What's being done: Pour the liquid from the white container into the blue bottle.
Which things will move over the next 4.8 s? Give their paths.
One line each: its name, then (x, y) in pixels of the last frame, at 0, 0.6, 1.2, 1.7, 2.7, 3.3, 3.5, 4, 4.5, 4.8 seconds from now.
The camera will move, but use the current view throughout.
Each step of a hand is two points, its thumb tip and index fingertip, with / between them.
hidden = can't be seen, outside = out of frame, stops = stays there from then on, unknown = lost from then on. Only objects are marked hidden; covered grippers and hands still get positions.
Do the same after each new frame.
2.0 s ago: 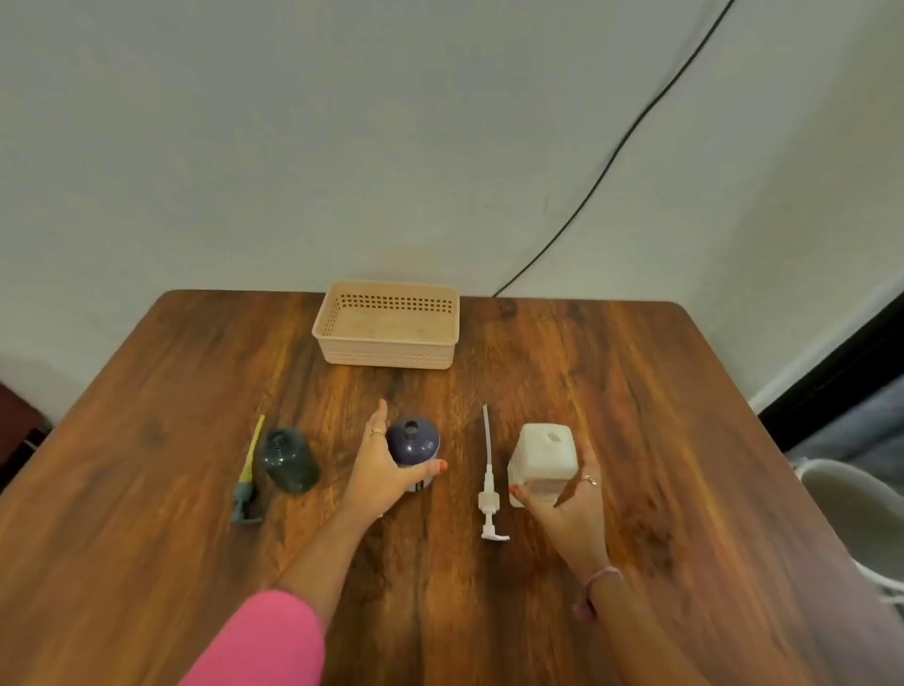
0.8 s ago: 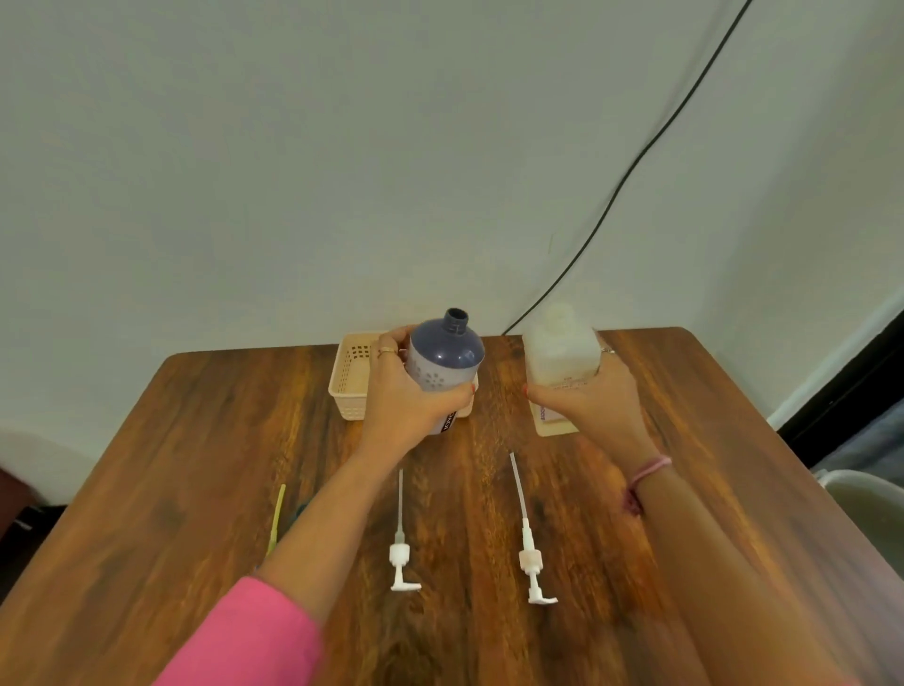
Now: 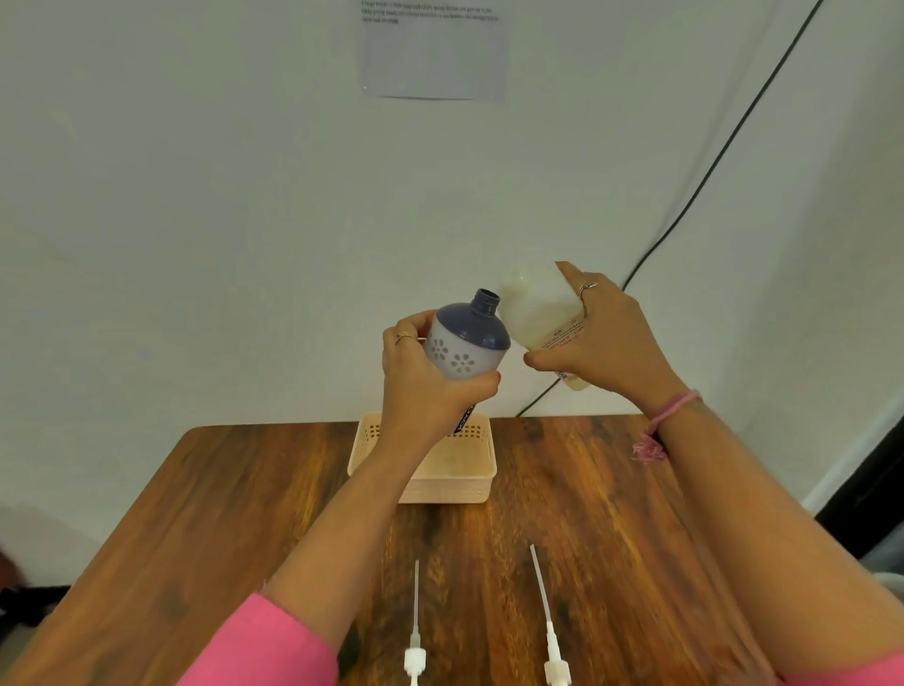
white translucent container: (548, 314) (540, 291) (531, 287) (525, 288) stops
blue bottle with pale label: (466, 349) (452, 341) (439, 341) (435, 343) (437, 344) stops
left hand: (500, 375)/(440, 314) (491, 370)/(428, 306) (477, 367)/(413, 305) (472, 369)/(410, 307) (474, 371)/(411, 308) (474, 372)/(410, 313) stops
right hand: (529, 357)/(551, 272) (526, 342)/(539, 240) (524, 336)/(532, 234) (519, 336)/(526, 235) (526, 333)/(530, 233) (529, 334)/(529, 234) stops

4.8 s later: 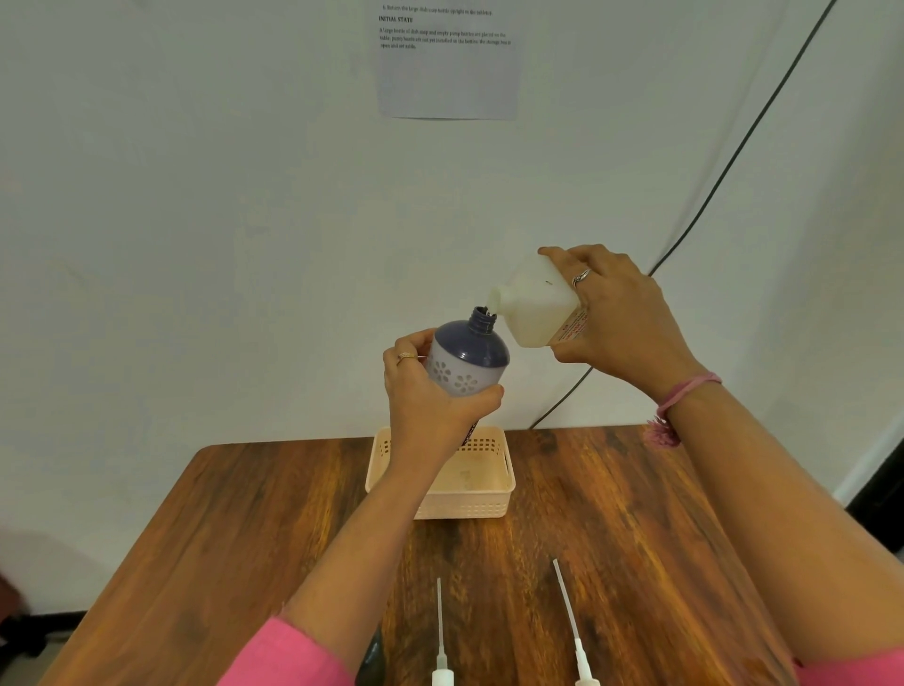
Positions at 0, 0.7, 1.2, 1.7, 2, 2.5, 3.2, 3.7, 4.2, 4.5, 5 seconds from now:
white translucent container: (551, 301) (549, 301) (548, 300) (551, 300) (553, 300) (555, 300) (556, 303) (555, 305) (559, 308) (559, 309) (568, 322)
blue bottle with pale label: (466, 364) (466, 365) (464, 366) (468, 367) (470, 368) (473, 369) (474, 370) (474, 372) (476, 375) (476, 376) (485, 382)
left hand: (503, 387)/(437, 330) (501, 389)/(438, 332) (503, 390)/(437, 334) (505, 391)/(439, 335) (507, 391)/(442, 334) (509, 390)/(446, 336) (511, 394)/(445, 337) (511, 397)/(446, 340) (514, 398)/(447, 342) (513, 399)/(448, 343) (523, 406)/(455, 350)
right hand: (555, 346)/(550, 249) (556, 346)/(547, 248) (555, 347)/(546, 248) (559, 346)/(549, 248) (561, 347)/(551, 249) (565, 346)/(553, 249) (565, 348)/(554, 250) (566, 351)/(554, 252) (568, 352)/(555, 256) (566, 355)/(556, 256) (571, 369)/(566, 270)

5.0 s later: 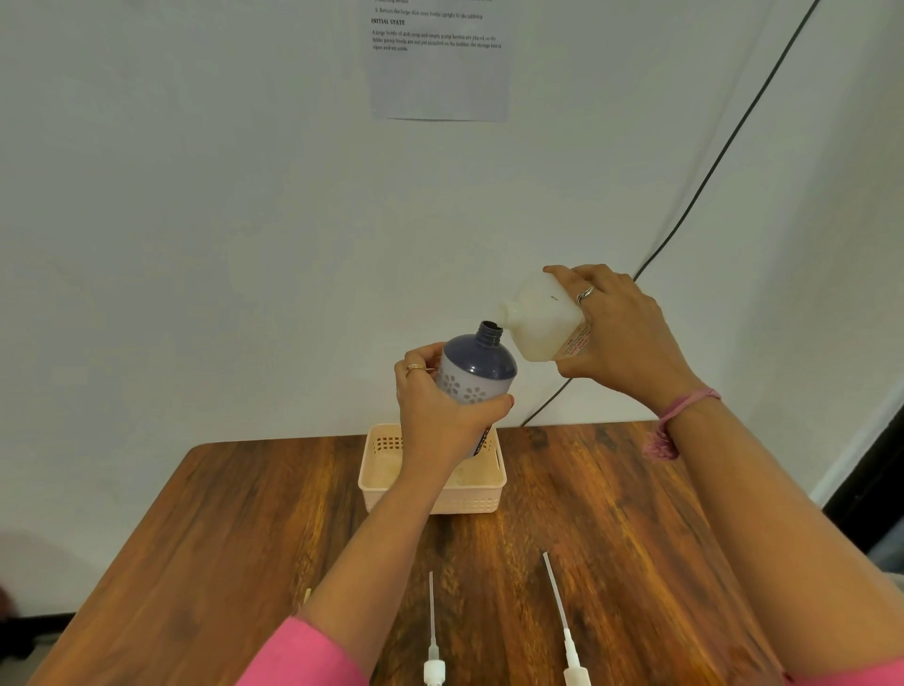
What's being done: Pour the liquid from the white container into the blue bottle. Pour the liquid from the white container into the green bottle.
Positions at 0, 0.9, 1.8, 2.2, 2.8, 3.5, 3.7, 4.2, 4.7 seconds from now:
white translucent container: (555, 318) (611, 413) (647, 602) (654, 623) (652, 624) (652, 624) (653, 592) (649, 427) (647, 318)
blue bottle with pale label: (475, 376) (520, 454) (539, 631) (538, 644) stops
green translucent bottle: (366, 654) (366, 654) (366, 654) (366, 654) (366, 654) (352, 636) (389, 594) (544, 449) (584, 375)
left hand: (511, 399)/(445, 346) (540, 477)/(482, 420) (549, 643)/(494, 585) (552, 659)/(494, 602) (494, 671)/(407, 608) (390, 636)/(325, 619) (432, 588)/(371, 563) (575, 464)/(514, 415) (615, 395)/(552, 344)
right hand: (558, 364)/(553, 268) (589, 453)/(605, 378) (622, 636)/(643, 579) (630, 654)/(654, 601) (629, 656)/(651, 600) (626, 650)/(654, 597) (624, 611)/(652, 557) (621, 463)/(637, 398) (633, 370)/(650, 270)

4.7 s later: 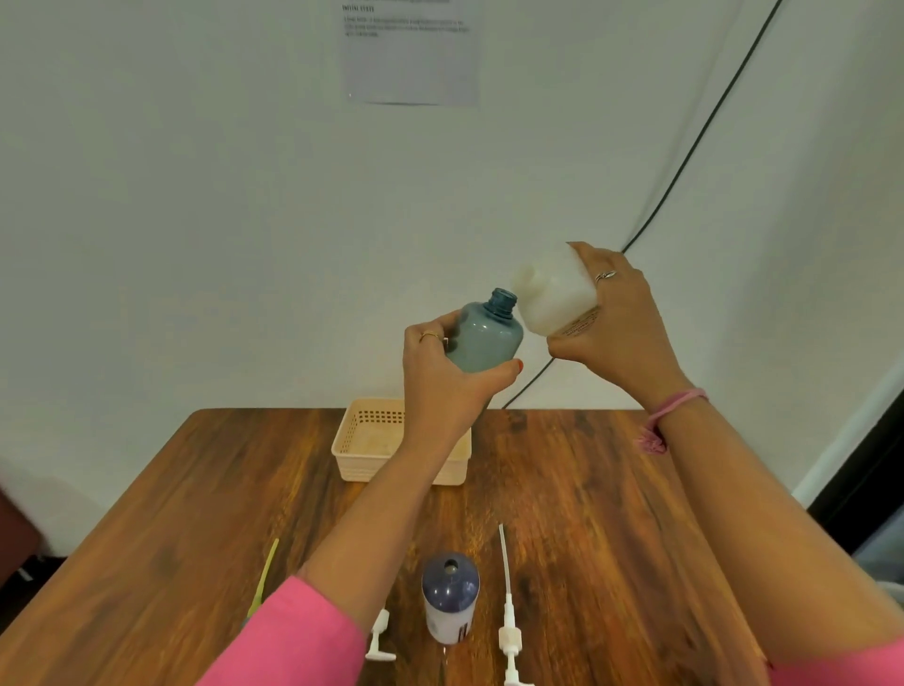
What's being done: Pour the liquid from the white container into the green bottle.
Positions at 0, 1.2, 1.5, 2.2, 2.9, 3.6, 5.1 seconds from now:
white translucent container: (565, 293) (577, 260) (577, 253) (578, 248) (577, 244) (578, 242) (582, 236)
green translucent bottle: (484, 341) (488, 326) (489, 322) stops
left hand: (521, 363)/(465, 313) (527, 349)/(469, 298) (527, 345)/(469, 295) (528, 340)/(470, 291) stops
right hand: (550, 342)/(569, 247) (577, 304)/(576, 210) (578, 299)/(577, 206) (581, 292)/(575, 200) (581, 288)/(575, 196) (582, 287)/(575, 193) (588, 275)/(579, 187)

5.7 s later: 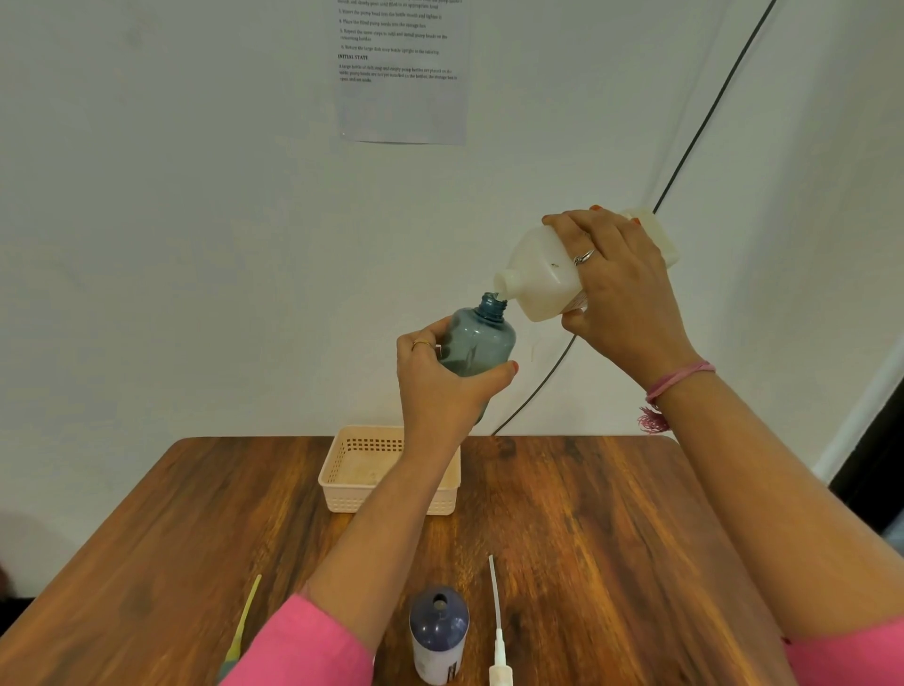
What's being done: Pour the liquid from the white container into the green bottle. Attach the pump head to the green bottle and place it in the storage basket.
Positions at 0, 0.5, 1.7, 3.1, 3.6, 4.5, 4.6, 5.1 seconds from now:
white translucent container: (564, 267) (561, 267) (559, 266) (558, 265) (558, 267) (494, 356) (487, 374) (443, 428)
green translucent bottle: (476, 345) (474, 345) (471, 348) (470, 352) (472, 354) (406, 386) (388, 403) (320, 489)
left hand: (517, 365)/(457, 317) (515, 364)/(453, 319) (513, 367)/(451, 320) (515, 372)/(453, 324) (516, 375)/(454, 327) (441, 401)/(385, 357) (424, 416)/(371, 372) (346, 512)/(308, 464)
right hand: (570, 305)/(557, 223) (568, 304)/(554, 219) (567, 302)/(550, 218) (565, 297)/(545, 217) (567, 300)/(549, 222) (461, 393)/(492, 319) (449, 405)/(482, 337) (400, 466)/(436, 401)

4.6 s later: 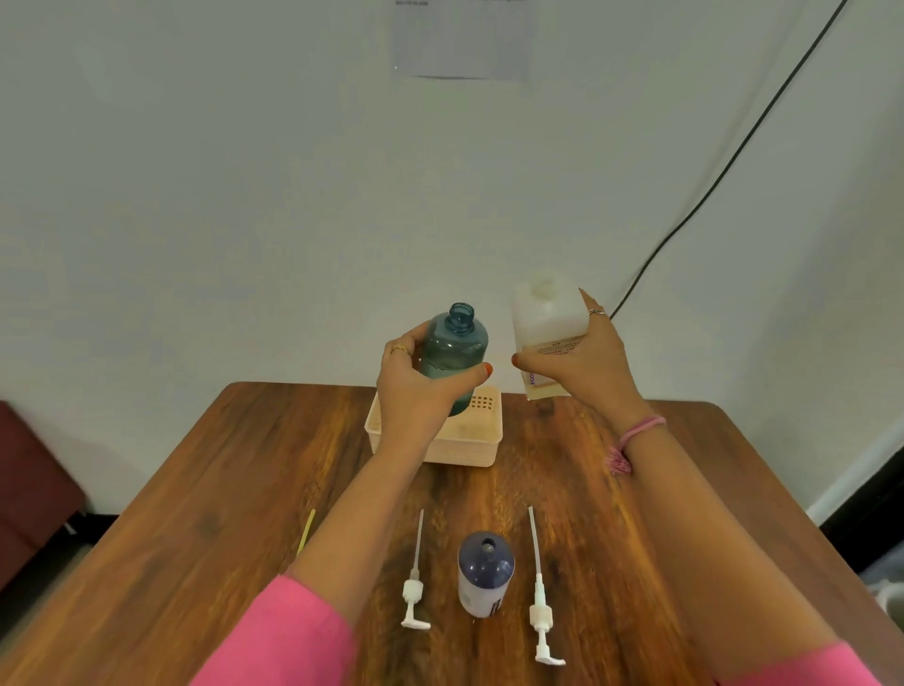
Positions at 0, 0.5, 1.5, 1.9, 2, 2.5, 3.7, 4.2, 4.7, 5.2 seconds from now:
white translucent container: (551, 328) (501, 382) (513, 451) (540, 467) (555, 479) (623, 547) (635, 575) stops
green translucent bottle: (452, 354) (379, 434) (360, 537) stops
green pump head with yellow tube: (302, 543) (302, 543) (302, 543) (302, 543) (302, 543) (302, 543) (302, 543) (288, 569) (320, 488) (384, 466)
left hand: (490, 368)/(435, 322) (406, 457)/(367, 410) (381, 557)/(348, 520) (390, 593)/(334, 573) (398, 603)/(356, 588) (446, 588)/(437, 571) (315, 595)/(300, 580) (309, 574)/(299, 579) (343, 524)/(346, 499) (376, 572)/(358, 524)
right hand: (513, 359)/(549, 290) (460, 416)/(495, 355) (474, 477)/(504, 434) (505, 494)/(535, 452) (520, 502)/(550, 462) (595, 572)/(637, 523) (536, 556)/(568, 505) (401, 530)/(397, 499) (354, 527)/(339, 493) (398, 489)/(407, 456)

